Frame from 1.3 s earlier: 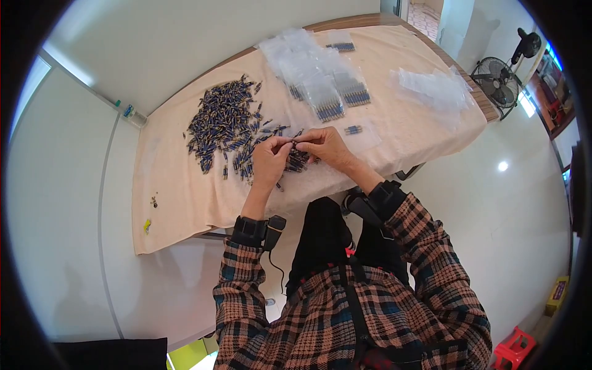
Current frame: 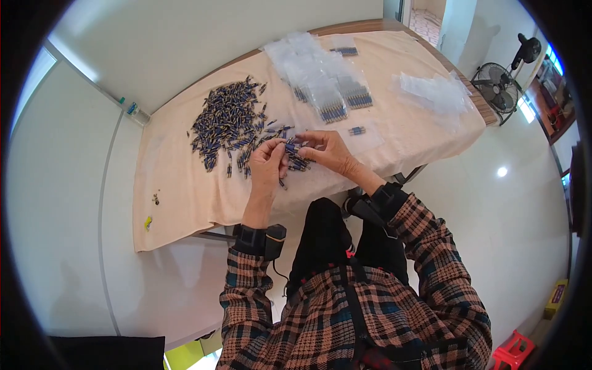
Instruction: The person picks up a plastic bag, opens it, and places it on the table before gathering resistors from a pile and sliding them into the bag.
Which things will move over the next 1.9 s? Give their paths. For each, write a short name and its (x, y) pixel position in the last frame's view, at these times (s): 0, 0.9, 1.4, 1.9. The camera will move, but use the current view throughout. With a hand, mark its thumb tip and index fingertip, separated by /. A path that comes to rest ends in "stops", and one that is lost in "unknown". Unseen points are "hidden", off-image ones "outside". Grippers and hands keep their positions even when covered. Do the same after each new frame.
small bunch of blue and gold resistors: (291, 147) (324, 151) (352, 150) (392, 124)
left hand: (281, 143)/(285, 142) (317, 144)/(320, 143) (346, 149)/(346, 148) (349, 157)/(351, 150)
right hand: (301, 149)/(298, 140) (330, 155)/(327, 149) (364, 148)/(360, 144) (398, 120)/(396, 120)

